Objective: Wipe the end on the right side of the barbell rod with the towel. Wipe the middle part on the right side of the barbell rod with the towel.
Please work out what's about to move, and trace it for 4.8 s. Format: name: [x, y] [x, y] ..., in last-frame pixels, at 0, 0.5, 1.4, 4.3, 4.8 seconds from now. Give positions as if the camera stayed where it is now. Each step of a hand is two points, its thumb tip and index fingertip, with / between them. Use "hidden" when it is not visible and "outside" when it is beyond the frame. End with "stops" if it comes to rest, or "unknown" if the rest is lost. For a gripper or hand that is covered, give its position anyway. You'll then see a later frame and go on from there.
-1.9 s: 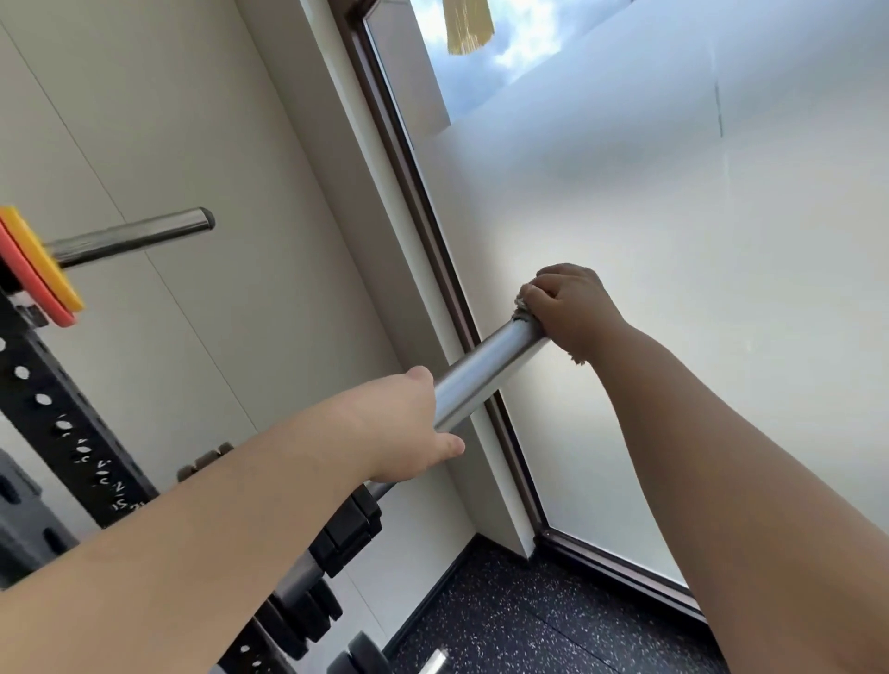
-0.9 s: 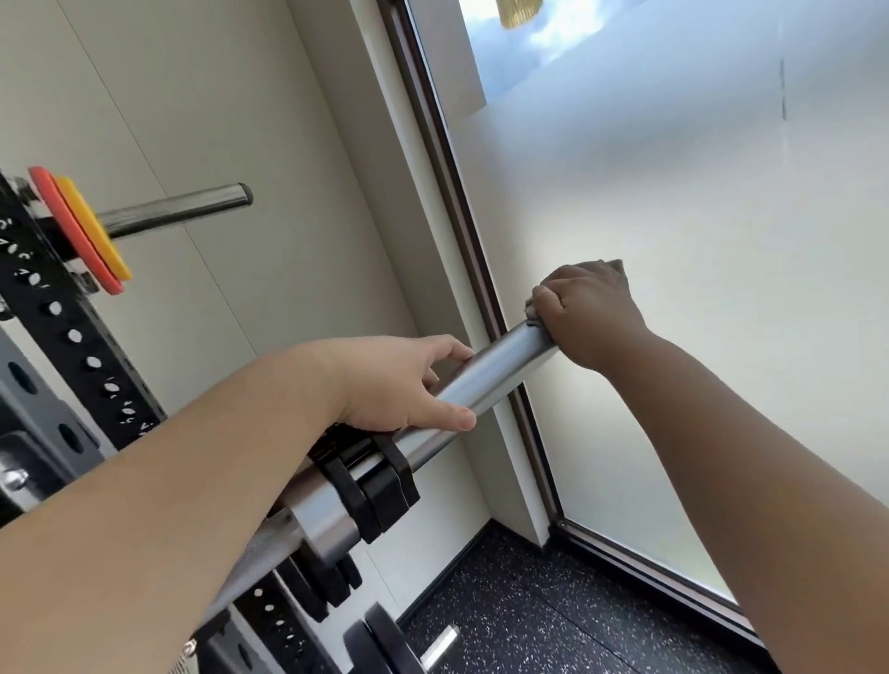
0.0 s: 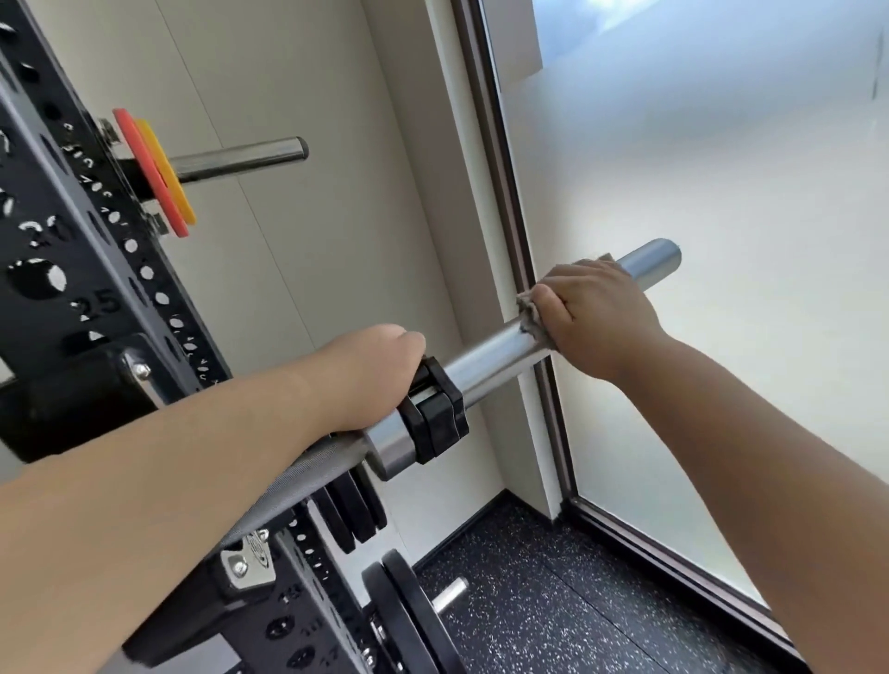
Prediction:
grey towel: [535, 314] [519, 320] [360, 426] [327, 518] [310, 535]
silver barbell with black collar: [465, 382] [422, 417] [322, 459] hidden hidden
left hand: [382, 358]/[400, 366] [415, 345]/[412, 363] [348, 457]/[351, 463] unknown
right hand: [546, 284]/[550, 318] [537, 287]/[534, 322] [359, 423]/[354, 376] [328, 471]/[319, 448] [312, 480]/[308, 451]

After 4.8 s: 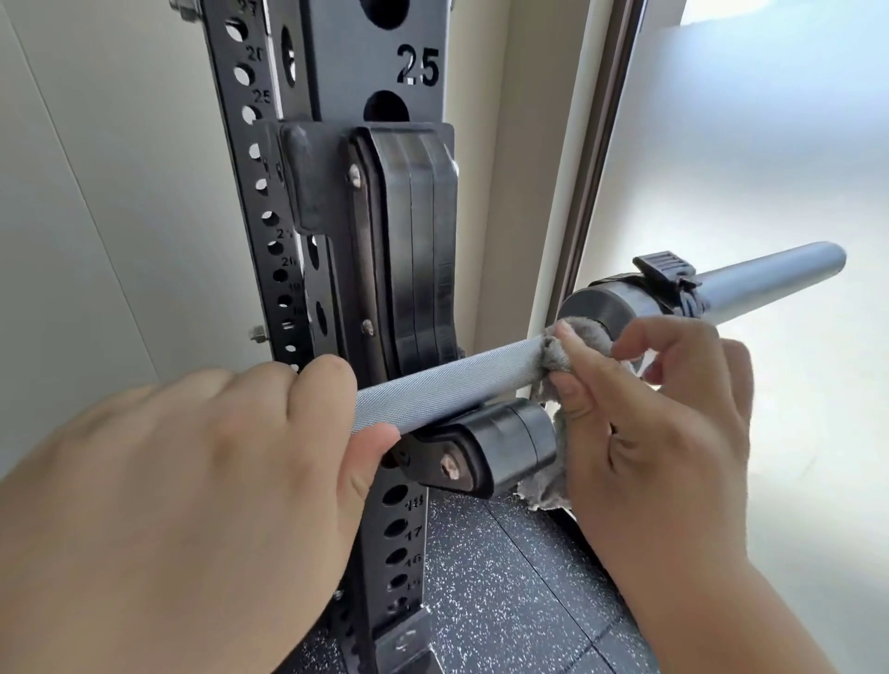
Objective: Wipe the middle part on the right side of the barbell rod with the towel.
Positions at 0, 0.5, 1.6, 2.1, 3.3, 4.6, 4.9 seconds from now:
grey towel: [558, 417] [547, 480] [556, 453] [585, 445] [573, 439] [540, 479] [540, 482]
silver barbell with black collar: hidden [441, 392] [432, 410] [435, 411] [411, 407] hidden [409, 384]
right hand: [581, 362]/[568, 332] [556, 394]/[569, 312] [595, 395]/[592, 306] [619, 393]/[604, 313] [601, 357]/[576, 302] [563, 368]/[536, 316] [567, 370]/[533, 314]

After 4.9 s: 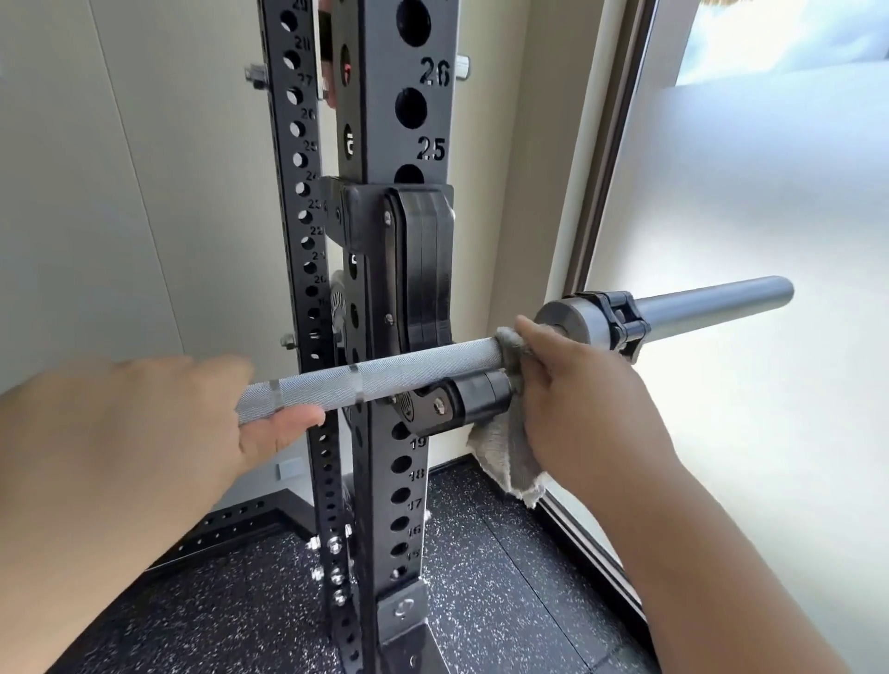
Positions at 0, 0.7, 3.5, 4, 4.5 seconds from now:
grey towel: [507, 434] [529, 421] [513, 440] [494, 449] [513, 433]
left hand: [280, 420]/[184, 428] [297, 409]/[182, 407] unknown
right hand: [527, 353]/[507, 314] [547, 346]/[531, 306] [523, 359]/[490, 317] [508, 366]/[477, 326] [525, 350]/[497, 317]

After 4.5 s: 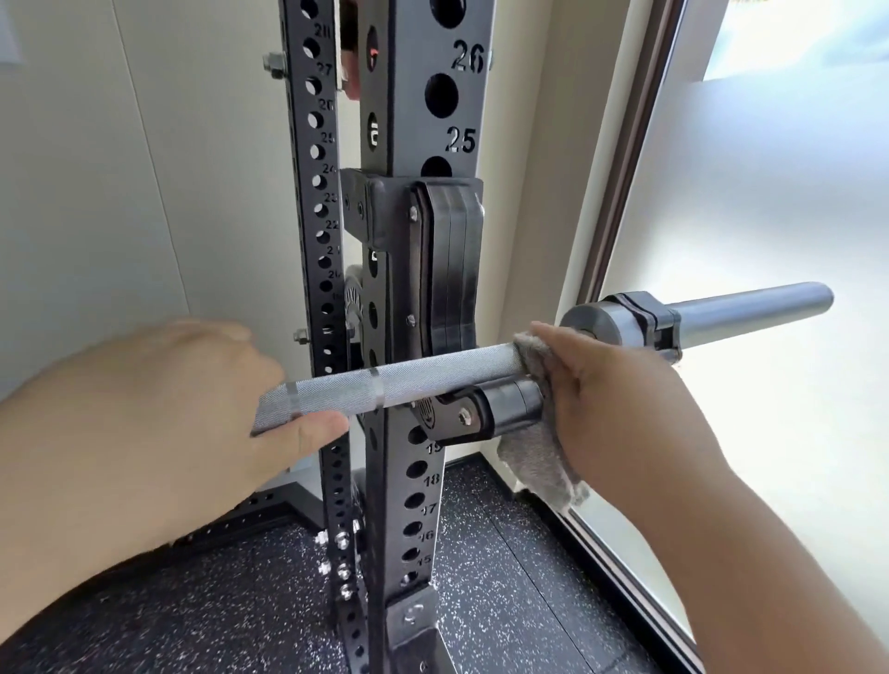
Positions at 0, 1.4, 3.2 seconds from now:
grey towel: [539, 445] [537, 444] [580, 425]
silver barbell with black collar: [438, 374] [429, 377] [413, 378]
left hand: [347, 404]/[251, 438] [353, 395]/[244, 433] [332, 395]/[227, 433]
right hand: [553, 357]/[523, 321] [547, 346]/[504, 318] [505, 320]/[516, 352]

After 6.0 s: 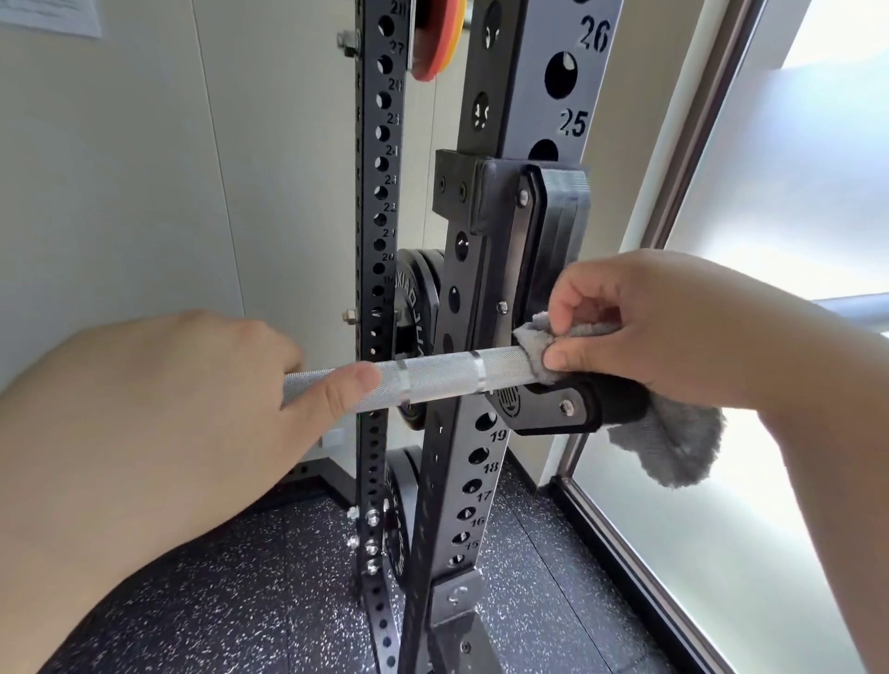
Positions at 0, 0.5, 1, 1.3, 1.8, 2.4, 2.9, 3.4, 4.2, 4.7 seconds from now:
grey towel: [664, 424] [664, 423] [664, 431] [660, 439] [635, 449] [633, 453] [614, 462] [560, 430] [617, 403] [463, 361]
silver barbell with black collar: [458, 372] [454, 373] [449, 374] [445, 378] [439, 377] [433, 381] [424, 380] [414, 381] [335, 397] [290, 397]
right hand: [544, 354]/[564, 337] [529, 368]/[554, 357] [526, 355]/[531, 335] [529, 340]/[524, 352] [510, 338]/[502, 363] [502, 349]/[493, 368] [493, 333]/[487, 365] [479, 320]/[476, 353] [438, 385]/[435, 404] [474, 315]/[494, 361]

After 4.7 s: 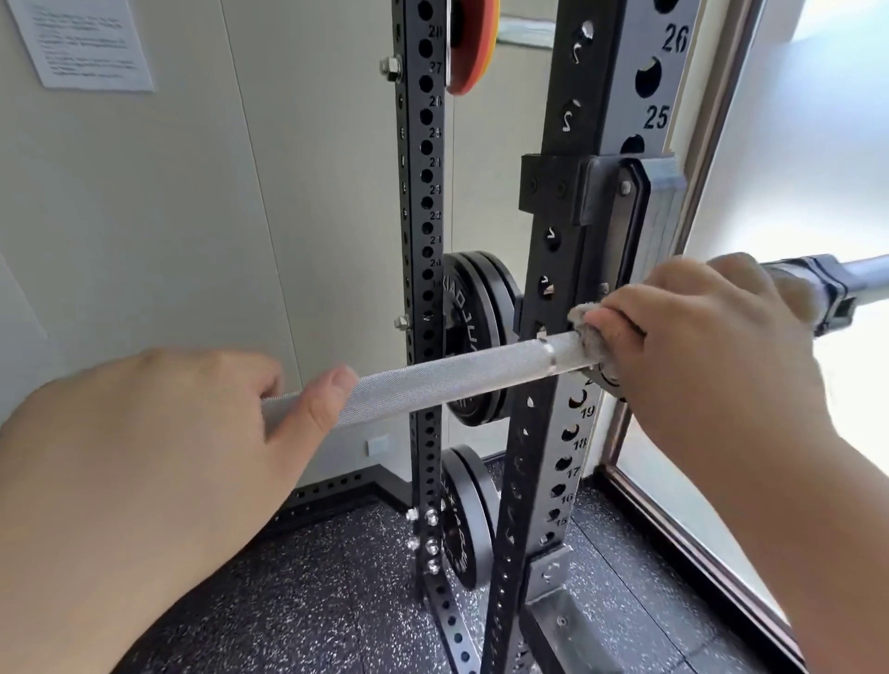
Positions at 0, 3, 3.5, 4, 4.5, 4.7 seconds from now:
grey towel: [592, 333] [575, 340] [594, 349] [646, 399] [633, 390] [629, 390]
silver barbell with black collar: [472, 371] [469, 375] [472, 375] [483, 377] [499, 375] [511, 371]
left hand: [337, 355]/[230, 439] [354, 339]/[275, 431] [349, 343]/[281, 425] [354, 362]/[275, 416] [371, 359]/[291, 418] [412, 327]/[350, 379]
right hand: [608, 291]/[615, 332] [600, 318]/[585, 321] [627, 374]/[611, 301] [676, 310]/[644, 296] [710, 281]/[655, 277] [628, 330]/[610, 298]

